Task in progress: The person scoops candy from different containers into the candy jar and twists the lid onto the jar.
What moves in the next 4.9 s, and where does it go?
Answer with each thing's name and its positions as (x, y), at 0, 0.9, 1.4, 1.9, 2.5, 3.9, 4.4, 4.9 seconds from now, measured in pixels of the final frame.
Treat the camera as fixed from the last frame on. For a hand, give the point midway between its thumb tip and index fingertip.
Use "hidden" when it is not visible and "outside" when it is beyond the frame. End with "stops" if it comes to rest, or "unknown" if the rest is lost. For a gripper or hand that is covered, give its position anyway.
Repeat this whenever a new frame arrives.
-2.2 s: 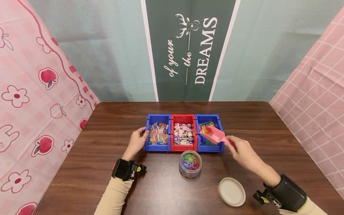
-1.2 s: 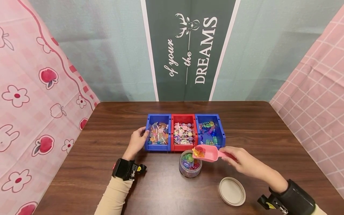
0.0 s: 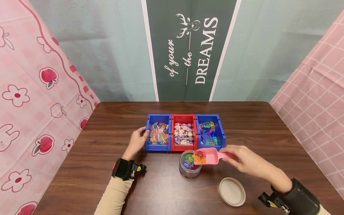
pink plastic scoop: (210, 156) (208, 156) (209, 156) (210, 157) (212, 156) (215, 139) stops
scoopful of red and yellow candies: (199, 157) (191, 160) stops
right hand: (225, 159) (222, 158) (224, 158) (226, 161) (227, 159) (228, 137) (225, 133) (222, 131)

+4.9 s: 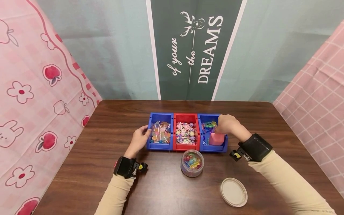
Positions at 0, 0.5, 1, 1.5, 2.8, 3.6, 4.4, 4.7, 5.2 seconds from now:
pink plastic scoop: (217, 138) (216, 138) (215, 140) (215, 138) (213, 136) (211, 133) (213, 136) (215, 135) (215, 133)
right hand: (224, 131) (223, 134) (227, 140) (228, 142) (224, 143) (219, 141) (224, 142) (226, 141) (228, 141)

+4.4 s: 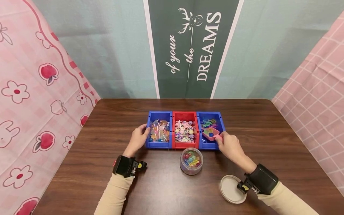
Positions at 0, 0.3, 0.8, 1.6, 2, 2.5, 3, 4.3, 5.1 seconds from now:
pink plastic scoop: (212, 134) (213, 133) (214, 131) (216, 132) (217, 135) (212, 148) (211, 156) stops
scoopful of green, orange and blue candies: (209, 132) (210, 130) (210, 128) (210, 129) (210, 132) (204, 147) (202, 155) (191, 158) (190, 159)
right hand: (223, 140) (225, 139) (227, 139) (230, 140) (232, 143) (229, 155) (228, 161) (226, 157) (227, 157)

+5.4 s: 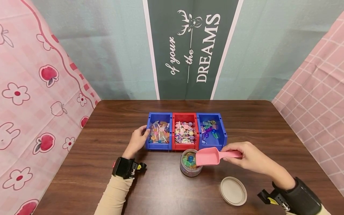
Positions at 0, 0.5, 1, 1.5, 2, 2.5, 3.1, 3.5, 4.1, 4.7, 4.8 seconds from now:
pink plastic scoop: (210, 156) (211, 157) (214, 150) (216, 140) (216, 139) (214, 138) (212, 137) (210, 138) (207, 139) (210, 138) (210, 138)
right hand: (228, 160) (230, 164) (232, 154) (233, 143) (231, 138) (228, 135) (222, 131) (218, 134) (219, 139) (221, 142) (220, 143)

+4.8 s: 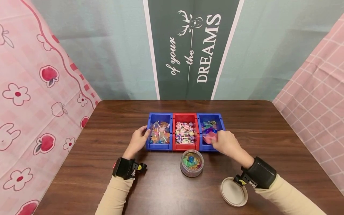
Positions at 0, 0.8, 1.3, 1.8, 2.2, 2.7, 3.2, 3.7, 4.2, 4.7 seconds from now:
pink plastic scoop: (210, 138) (209, 134) (210, 133) (211, 132) (211, 131) (209, 129) (209, 128) (209, 128) (211, 128) (215, 127)
scoopful of purple and orange candies: hidden (206, 130) (206, 130) (206, 128) (207, 127) (206, 125) (206, 125) (206, 125) (208, 124) (210, 123)
right hand: (221, 143) (218, 143) (220, 142) (221, 141) (222, 141) (219, 137) (215, 140) (217, 138) (220, 138) (225, 139)

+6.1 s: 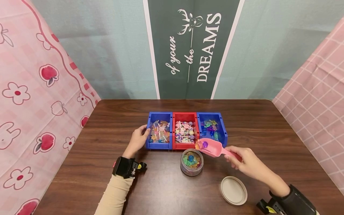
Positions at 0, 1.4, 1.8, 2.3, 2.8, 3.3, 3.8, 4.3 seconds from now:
pink plastic scoop: (212, 148) (210, 155) (208, 154) (209, 154) (210, 157) (211, 155) (217, 145) (218, 138)
scoopful of purple and orange candies: (203, 145) (201, 156) (192, 159) stops
right hand: (228, 157) (228, 159) (227, 157) (227, 156) (230, 163) (229, 162) (233, 150) (233, 142)

